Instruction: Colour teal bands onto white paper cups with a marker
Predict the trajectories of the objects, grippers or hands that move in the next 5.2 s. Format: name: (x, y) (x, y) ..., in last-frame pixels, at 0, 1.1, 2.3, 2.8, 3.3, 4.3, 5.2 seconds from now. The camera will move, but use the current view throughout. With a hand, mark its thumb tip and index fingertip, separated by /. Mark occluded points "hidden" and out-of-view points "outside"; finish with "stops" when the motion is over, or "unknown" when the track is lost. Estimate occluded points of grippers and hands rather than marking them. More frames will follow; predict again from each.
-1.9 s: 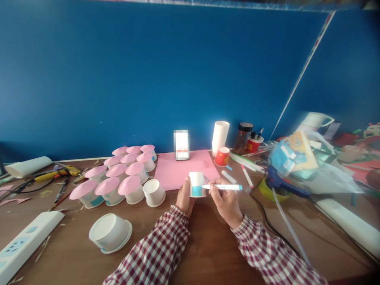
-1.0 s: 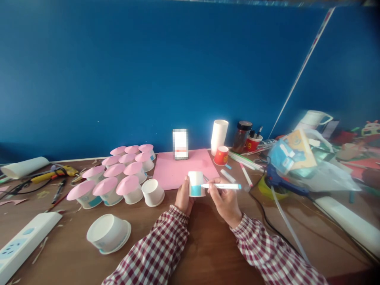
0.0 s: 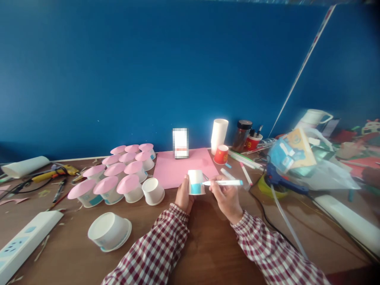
white and teal marker: (223, 183) (211, 184) (222, 183) stops
left hand: (188, 173)/(199, 175) (178, 172)/(203, 175) (193, 175)/(201, 175) (196, 178)/(201, 176) stops
right hand: (211, 181)/(210, 183) (197, 196)/(208, 166) (213, 182)/(208, 177) stops

